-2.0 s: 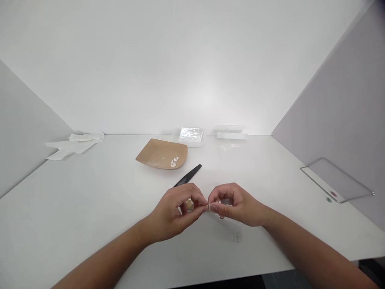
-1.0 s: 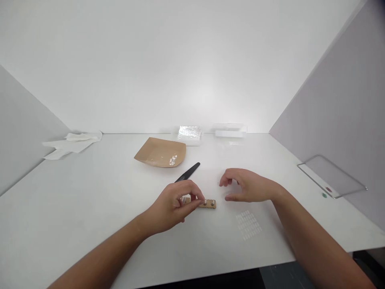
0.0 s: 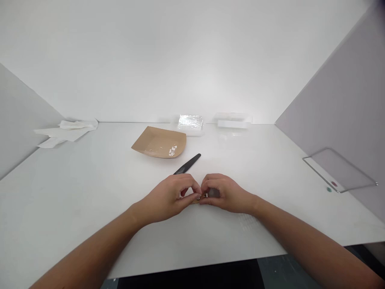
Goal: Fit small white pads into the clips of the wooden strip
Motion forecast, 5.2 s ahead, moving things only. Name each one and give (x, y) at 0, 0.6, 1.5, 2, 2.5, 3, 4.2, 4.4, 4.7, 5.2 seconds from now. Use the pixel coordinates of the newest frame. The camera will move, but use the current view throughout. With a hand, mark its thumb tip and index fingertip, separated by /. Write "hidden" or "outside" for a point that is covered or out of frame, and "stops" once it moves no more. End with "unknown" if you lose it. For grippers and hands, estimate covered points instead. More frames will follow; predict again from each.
left hand: (199, 196)/(197, 199) (201, 195)/(197, 199) (201, 197)/(197, 202) (200, 197)/(197, 202) (200, 197)/(197, 202) (201, 198)/(197, 202) (201, 198)/(198, 201) (199, 199)/(199, 201) (197, 199)/(198, 201) (198, 206)/(198, 200)

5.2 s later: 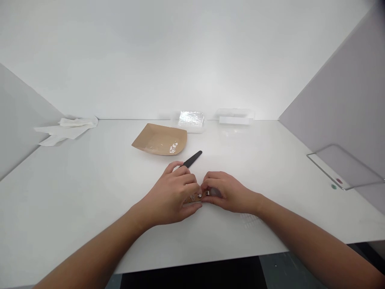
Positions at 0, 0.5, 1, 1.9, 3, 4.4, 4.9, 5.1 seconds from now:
left hand: (199, 203)/(199, 198) (200, 201)/(196, 192) (182, 167)/(190, 160) (194, 189)/(196, 178) (192, 214)/(187, 198) (182, 207)/(178, 201) (183, 211)/(174, 202) (191, 208)/(176, 195)

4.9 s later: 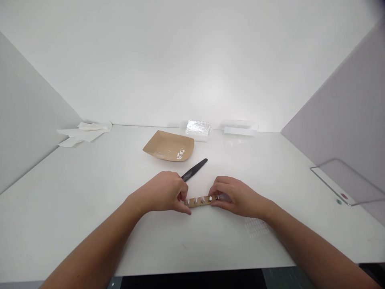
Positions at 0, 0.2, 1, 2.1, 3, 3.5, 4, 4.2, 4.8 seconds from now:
small metal clip: (210, 198) (210, 198) (210, 198) (213, 193) (213, 193) (212, 196) (213, 194) (213, 188) (213, 189)
left hand: (189, 215)/(180, 206) (197, 213)/(183, 200) (197, 207)/(195, 202) (212, 197)/(212, 197) (209, 196)/(212, 198) (205, 198)/(207, 200) (208, 195)/(210, 197) (207, 193)/(213, 190) (206, 194)/(213, 191)
right hand: (214, 204)/(213, 199) (214, 204)/(213, 199) (214, 197)/(213, 199) (218, 193)/(218, 199) (219, 193)/(218, 200) (212, 201)/(215, 202) (216, 199)/(216, 206) (217, 192)/(218, 205) (218, 190)/(224, 207)

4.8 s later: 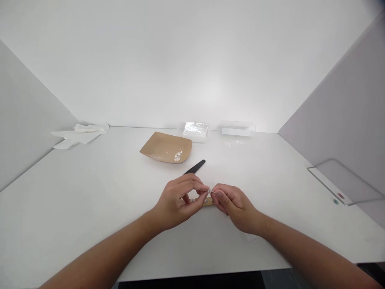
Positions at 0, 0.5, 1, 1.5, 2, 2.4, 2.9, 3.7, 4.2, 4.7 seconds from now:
small metal clip: (211, 191) (210, 202) (210, 201) (209, 204) (209, 204) (211, 200) (214, 202) (214, 201) (213, 198) (211, 197)
left hand: (203, 196)/(211, 193) (203, 204)/(213, 202) (202, 203)/(210, 202) (200, 204)/(207, 205) (201, 205)/(206, 206) (205, 204)/(207, 203) (209, 203)/(212, 202) (209, 201)/(213, 205) (207, 199)/(209, 201) (204, 198)/(206, 201)
right hand: (215, 192)/(221, 210) (212, 203)/(217, 206) (210, 205)/(216, 206) (208, 208)/(213, 207) (210, 210)/(214, 213) (213, 206)/(215, 213) (215, 210)/(219, 213) (218, 208)/(216, 216) (215, 202)/(217, 216) (214, 202)/(214, 212)

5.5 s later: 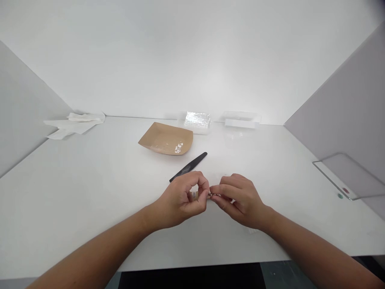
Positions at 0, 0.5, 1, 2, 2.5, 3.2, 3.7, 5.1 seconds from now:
small metal clip: (211, 195) (209, 193) (211, 190) (214, 187) (215, 202) (211, 196) stops
left hand: (206, 198)/(203, 199) (206, 193)/(203, 196) (177, 166)/(177, 168) (205, 190)/(214, 176) (212, 203)/(220, 198) (211, 199)/(214, 199) (206, 191)/(207, 193) (206, 195)/(206, 200)
right hand: (213, 197)/(211, 197) (214, 193)/(210, 192) (216, 190)/(211, 188) (217, 188)/(209, 191) (218, 201)/(219, 214) (216, 206)/(212, 189) (216, 204)/(214, 192) (217, 203)/(215, 196)

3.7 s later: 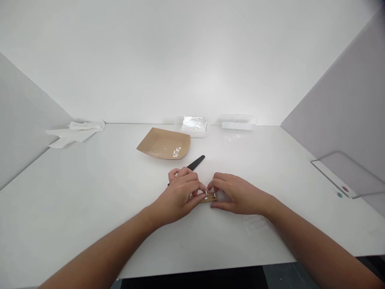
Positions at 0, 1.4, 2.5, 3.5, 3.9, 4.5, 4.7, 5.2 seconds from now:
small metal clip: (214, 195) (214, 195) (214, 195) (214, 195) (212, 187) (212, 195) (211, 194) (211, 191)
left hand: (204, 194)/(205, 196) (205, 198)/(205, 203) (202, 198)/(203, 203) (205, 200)/(203, 203) (210, 201)/(210, 189) (213, 199)/(215, 196) (208, 195)/(211, 200) (208, 192)/(211, 193)
right hand: (214, 207)/(212, 195) (216, 207)/(213, 199) (214, 204)/(215, 199) (216, 196)/(218, 198) (215, 191)/(215, 192) (211, 199)/(216, 199) (211, 203)/(217, 201) (211, 203)/(216, 197)

